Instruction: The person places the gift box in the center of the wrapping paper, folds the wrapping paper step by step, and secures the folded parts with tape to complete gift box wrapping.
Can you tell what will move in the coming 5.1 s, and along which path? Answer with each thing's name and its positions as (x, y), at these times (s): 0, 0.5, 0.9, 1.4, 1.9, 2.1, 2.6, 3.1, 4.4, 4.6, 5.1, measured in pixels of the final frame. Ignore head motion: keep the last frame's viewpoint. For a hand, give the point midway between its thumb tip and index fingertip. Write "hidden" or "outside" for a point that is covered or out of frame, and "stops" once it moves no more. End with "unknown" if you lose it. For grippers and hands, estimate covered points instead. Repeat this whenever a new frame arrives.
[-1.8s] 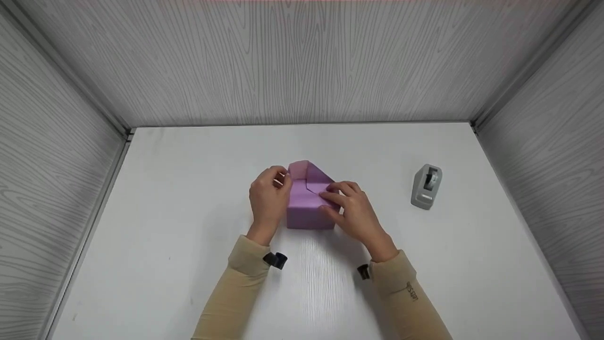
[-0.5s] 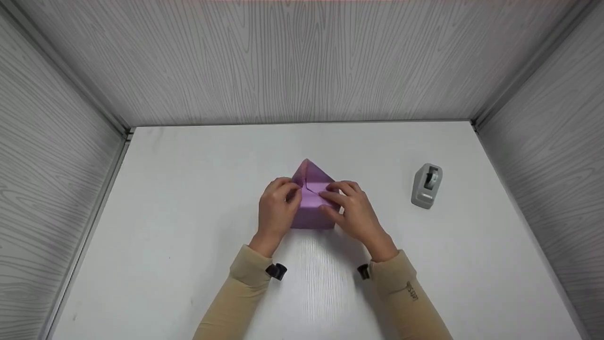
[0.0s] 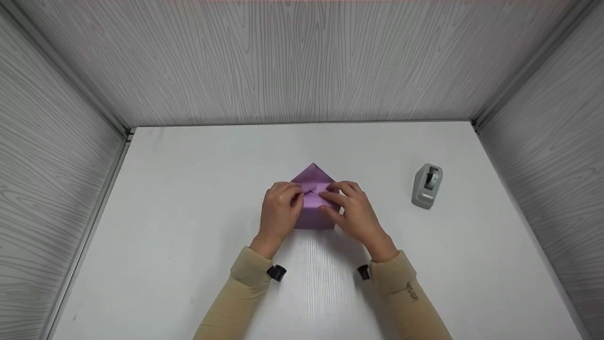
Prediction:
left hand: (299, 187) (303, 191) (306, 196) (293, 197) (292, 199) (295, 198) (298, 198) (300, 195) (293, 175) (294, 174) (298, 173)

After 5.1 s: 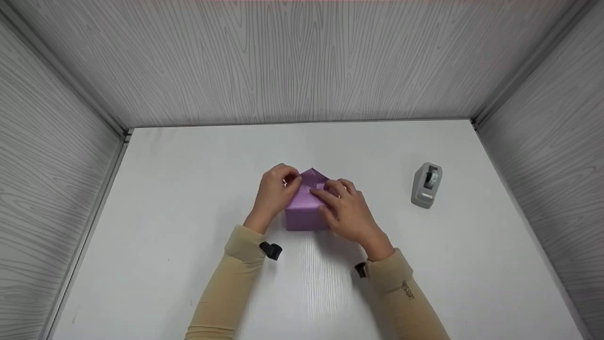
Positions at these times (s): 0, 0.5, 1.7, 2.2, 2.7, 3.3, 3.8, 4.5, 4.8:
left hand: (297, 173) (300, 171) (307, 166) (308, 164) (293, 175) (292, 178) (294, 180) (297, 194) (298, 195)

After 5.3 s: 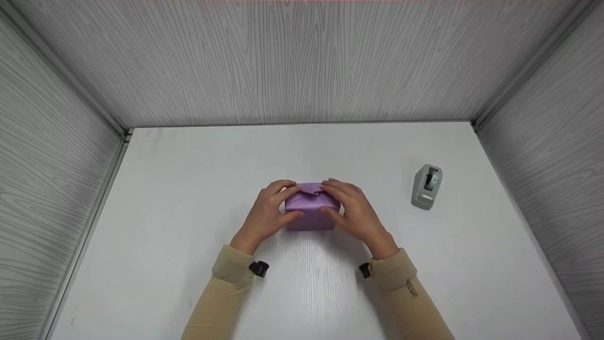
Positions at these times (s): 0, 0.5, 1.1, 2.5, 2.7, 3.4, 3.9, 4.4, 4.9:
right hand: (317, 193) (317, 195) (317, 196) (315, 198) (315, 198) (315, 195) (317, 194) (358, 185) (421, 180)

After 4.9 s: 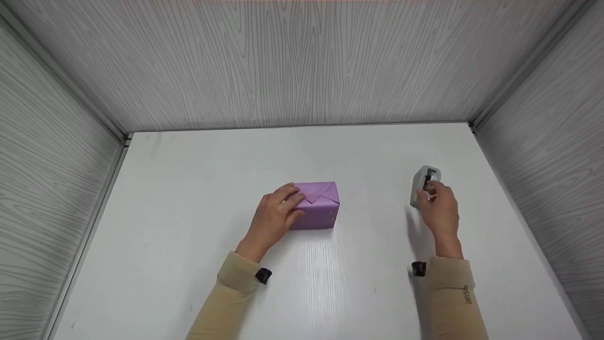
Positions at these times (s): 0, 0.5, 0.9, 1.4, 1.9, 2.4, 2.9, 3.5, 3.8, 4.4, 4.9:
right hand: (419, 181) (432, 189) (427, 191) (427, 190) (432, 189) (430, 192) (429, 197) (420, 203) (421, 204) stops

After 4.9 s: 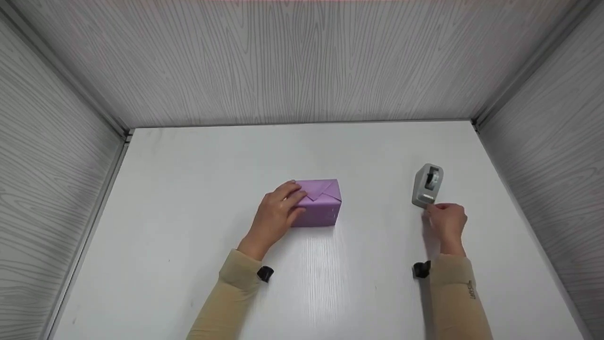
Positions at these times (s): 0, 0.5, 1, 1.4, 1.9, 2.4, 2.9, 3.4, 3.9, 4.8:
strip of clear tape: (426, 205) (418, 205) (360, 208) (331, 204) (314, 202) stops
right hand: (427, 203) (415, 202) (357, 204) (327, 204) (311, 202) (309, 200) (310, 200) (311, 204) (310, 205) (320, 214)

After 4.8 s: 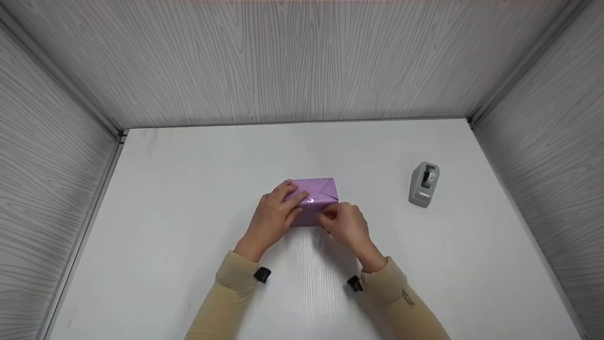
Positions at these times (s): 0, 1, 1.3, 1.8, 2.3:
strip of clear tape: (311, 201) (311, 201) (311, 203) (311, 188) (308, 173)
left hand: (301, 197) (283, 200) (283, 199) (283, 194) (282, 183)
right hand: (317, 213) (331, 197) (330, 198) (330, 192) (326, 188)

